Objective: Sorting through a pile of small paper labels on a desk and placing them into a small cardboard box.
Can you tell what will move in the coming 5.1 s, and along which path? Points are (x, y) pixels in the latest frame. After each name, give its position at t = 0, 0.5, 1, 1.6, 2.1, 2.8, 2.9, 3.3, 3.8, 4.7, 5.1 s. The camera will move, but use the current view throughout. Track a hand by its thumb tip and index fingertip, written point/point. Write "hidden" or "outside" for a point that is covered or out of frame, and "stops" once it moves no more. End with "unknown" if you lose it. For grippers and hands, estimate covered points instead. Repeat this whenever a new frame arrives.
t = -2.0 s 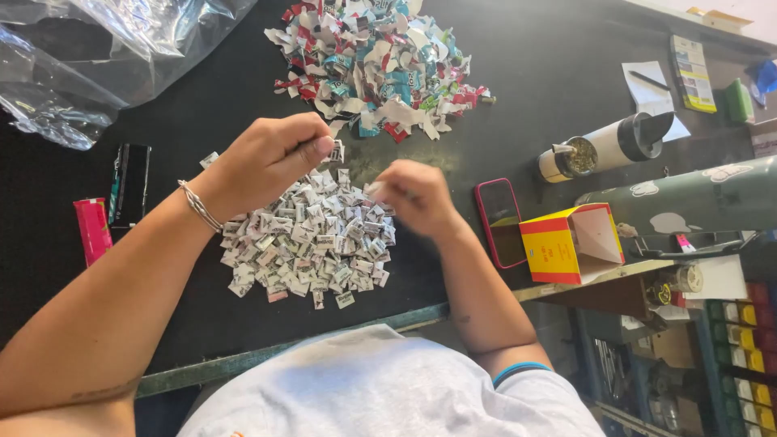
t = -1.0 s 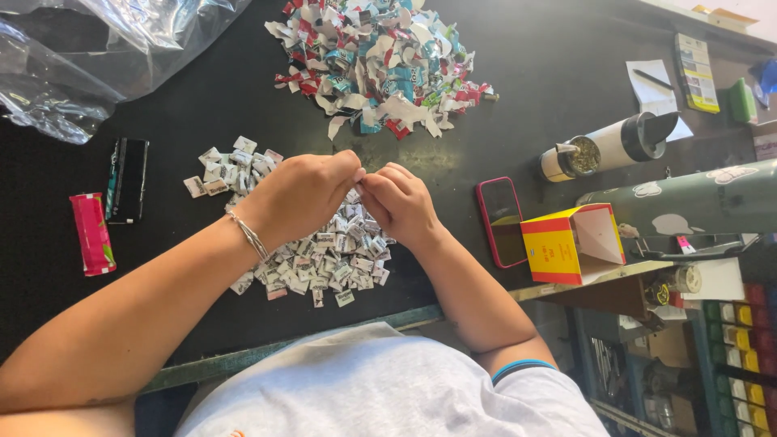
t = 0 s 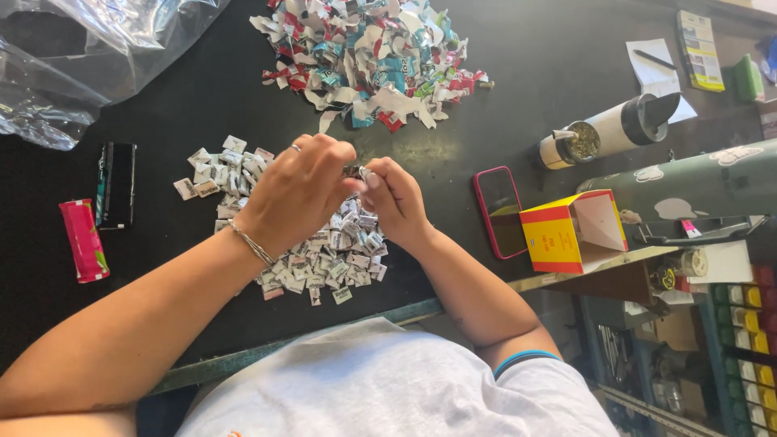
torn black gum pack: (354, 172) (353, 178) (346, 172) (340, 167) (345, 175) (362, 179) (358, 172) (354, 175) (357, 175) (338, 153) (356, 185)
torn white wrapper scrap: hidden (368, 175) (397, 166) (448, 118) hidden hidden hidden hidden hidden hidden hidden
left hand: (359, 180)/(353, 158) (349, 169)/(360, 189) (361, 188)/(370, 188) (347, 180)/(356, 147) (349, 192)/(345, 156) (329, 162)/(337, 148) (333, 169)/(348, 159) (345, 181)/(347, 172) (349, 181)/(348, 182) (335, 154)/(339, 162) (348, 190)/(350, 194)
right hand: (375, 173)/(361, 184) (376, 174)/(373, 188) (411, 160)/(399, 170) (452, 108)/(450, 120) (360, 177)/(354, 162) (361, 181)/(362, 176) (361, 179)/(358, 172) (363, 168)/(359, 181) (370, 166)/(362, 178) (333, 215)/(333, 206) (360, 178)/(354, 171)

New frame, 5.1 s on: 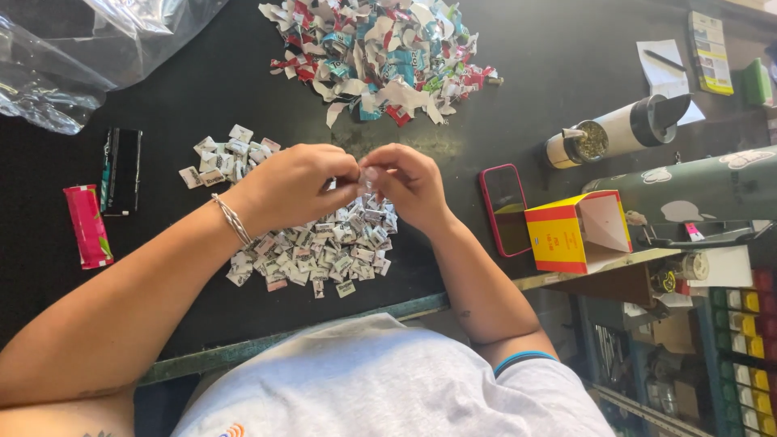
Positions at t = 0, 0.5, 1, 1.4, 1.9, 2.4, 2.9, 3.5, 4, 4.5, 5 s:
torn black gum pack: (364, 178) hidden hidden hidden hidden (335, 159) (348, 165) (353, 167) (355, 168) (357, 168) (366, 167)
left hand: (357, 184)/(358, 187) (348, 223)/(342, 217) (351, 186)/(343, 182) (339, 161)/(334, 165) (342, 166)/(347, 157) (340, 176)/(373, 135) (345, 172)/(379, 112) (349, 179)/(381, 124) (350, 177)/(384, 123) (346, 180)/(381, 127) (356, 164)/(377, 147)
right hand: (368, 171)/(363, 165) (421, 120)/(419, 107) (351, 195)/(354, 186) (354, 194)/(354, 185) (352, 183)/(358, 156) (429, 121)/(428, 108) (360, 169)/(361, 158) (366, 165)/(365, 166) (364, 165)/(368, 166) (363, 165)/(366, 168) (374, 169)/(372, 167)

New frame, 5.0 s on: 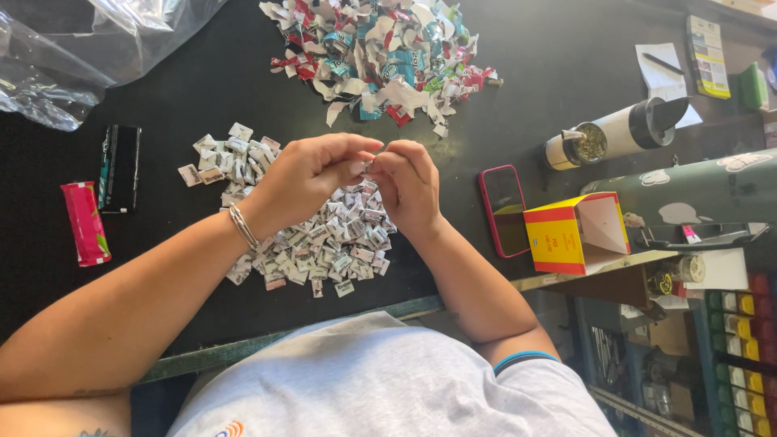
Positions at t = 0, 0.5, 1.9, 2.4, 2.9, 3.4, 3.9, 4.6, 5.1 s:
black gum pack: (119, 169) (119, 169) (119, 169) (119, 169) (125, 161) (302, 206) (335, 222) (76, 266) (76, 266)
pink gum pack: (86, 223) (86, 223) (86, 223) (86, 223) (86, 223) (86, 223) (80, 202) (242, 246) (385, 171)
torn black gum pack: (367, 168) (360, 164) (345, 62) hidden hidden hidden hidden hidden hidden
left hand: (357, 164)/(378, 148) (348, 148)/(364, 135) (330, 57)/(340, 54) (215, 123)/(217, 81) (140, 177)/(112, 125) (287, 227)/(307, 199) (91, 221)/(53, 177) (210, 249)/(236, 226) (360, 155)/(362, 167)
right hand: (375, 170)/(373, 167) (370, 179)/(369, 177) (347, 202)/(358, 195) (347, 204)/(366, 202) (349, 197)/(362, 202) (355, 212)/(343, 172) (352, 193)/(347, 193) (264, 232)/(271, 227) (386, 164)/(382, 174)

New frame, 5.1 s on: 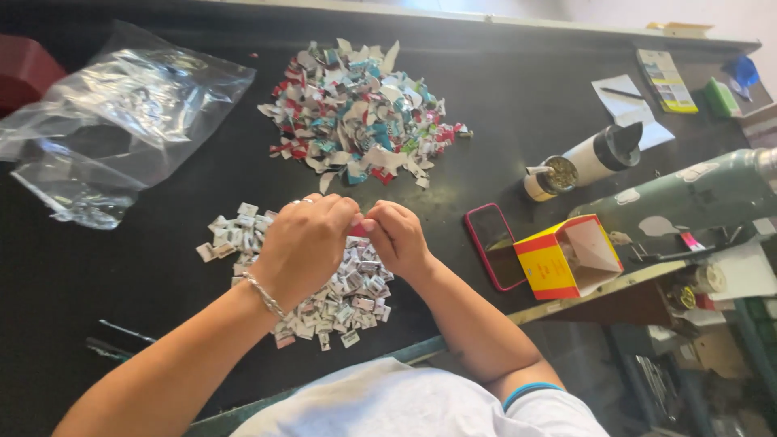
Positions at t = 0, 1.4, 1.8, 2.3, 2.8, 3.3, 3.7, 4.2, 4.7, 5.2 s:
pink gum pack: (359, 227) (359, 229) (336, 226) (351, 241) (348, 246) (379, 220) (396, 193) (388, 199) stops
left hand: (345, 216)/(348, 225) (344, 219)/(353, 214) (336, 202)/(328, 198) (348, 233)/(337, 238) (351, 218)/(336, 231) (324, 194)/(326, 191) (377, 171)/(372, 170) (366, 194)/(365, 207) (362, 191)/(357, 212) (359, 190)/(358, 207)
right hand: (367, 220)/(366, 229) (375, 206)/(361, 221) (360, 219)/(350, 213) (345, 249)/(349, 261) (349, 242)/(346, 240) (392, 222)/(367, 212) (378, 200)/(381, 177) (362, 209)/(371, 186) (362, 212)/(374, 192) (363, 209)/(374, 192)

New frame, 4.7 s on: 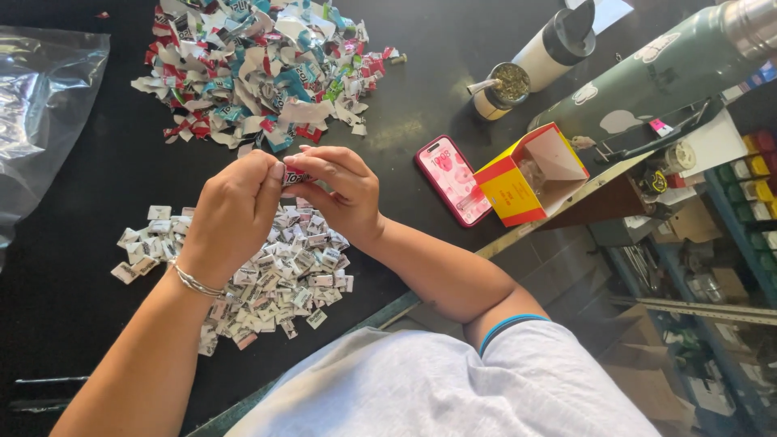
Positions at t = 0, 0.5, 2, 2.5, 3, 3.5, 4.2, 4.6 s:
pink gum pack: (293, 175) (291, 177) (285, 186) (271, 180) (279, 182) (263, 212) (287, 193) (279, 194)
left hand: (276, 164)/(280, 189) (272, 163)/(279, 183) (255, 106)/(243, 115) (262, 187)/(274, 184) (262, 187)/(261, 182) (255, 223)/(256, 215) (262, 204)/(271, 204) (245, 201)/(258, 191)
right hand: (285, 188)/(290, 162) (284, 185)/(289, 163) (280, 188)/(304, 184) (276, 192)/(276, 175) (287, 191)/(303, 197) (271, 238)/(280, 220) (287, 202)/(297, 211) (285, 203)/(301, 212)

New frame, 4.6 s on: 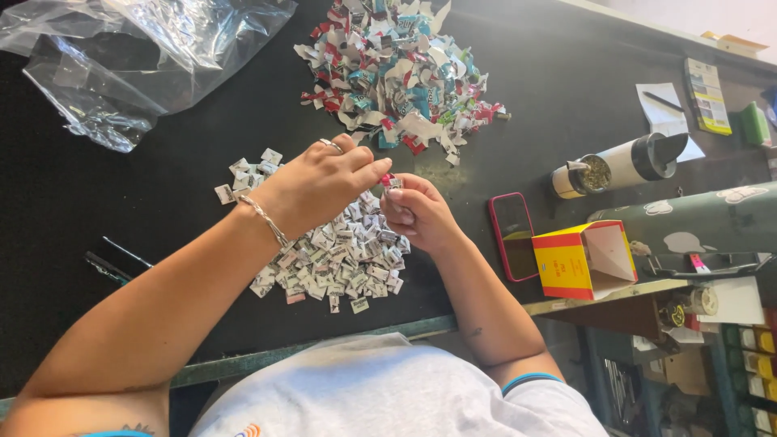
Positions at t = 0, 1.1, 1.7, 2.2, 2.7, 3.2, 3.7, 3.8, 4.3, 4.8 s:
pink gum pack: (388, 181) (362, 171) (372, 183) (346, 152) (377, 176) (382, 183) (373, 191) (368, 192) (370, 166) (375, 180)
left hand: (360, 175)/(376, 171) (355, 180)/(374, 162) (363, 188)/(372, 174) (349, 175)/(354, 142) (385, 200)/(384, 168) (385, 173)/(380, 179) (380, 158)/(385, 179) (377, 157)/(384, 174) (366, 160)/(379, 165) (372, 188)/(380, 162)
right hand: (388, 190)/(397, 203) (447, 127)/(500, 107) (377, 184)/(377, 184) (352, 218)/(359, 205) (380, 180)/(391, 171) (383, 181)/(385, 181) (378, 203)/(384, 204) (390, 189)/(392, 191) (457, 132)/(463, 121) (376, 189)/(373, 171)

